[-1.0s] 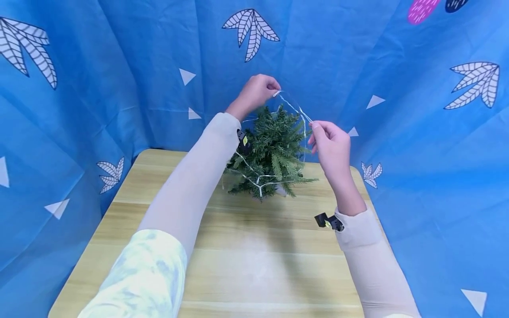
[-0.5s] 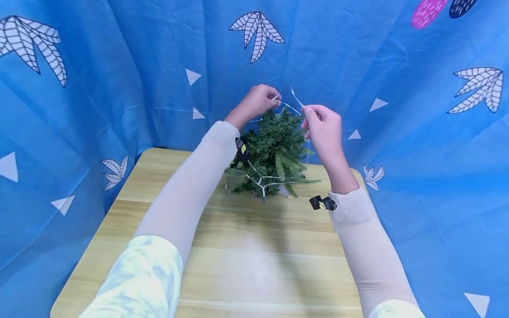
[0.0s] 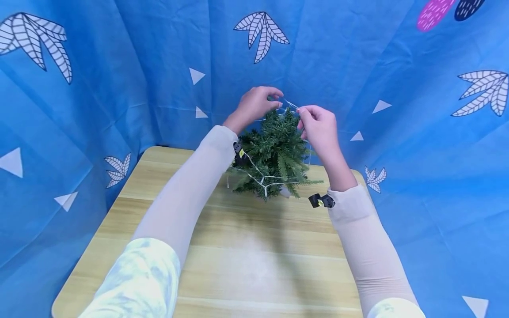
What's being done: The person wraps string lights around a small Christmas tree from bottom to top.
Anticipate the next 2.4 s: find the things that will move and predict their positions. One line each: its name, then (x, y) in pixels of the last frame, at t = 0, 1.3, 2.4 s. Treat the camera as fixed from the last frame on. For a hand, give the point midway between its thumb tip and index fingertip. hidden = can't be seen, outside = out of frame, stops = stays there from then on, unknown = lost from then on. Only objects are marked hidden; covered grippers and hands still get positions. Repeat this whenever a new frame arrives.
white string lights: (292, 108) (269, 136) (262, 149)
left hand: (281, 99) (255, 111) (253, 124)
right hand: (294, 108) (274, 145) (270, 159)

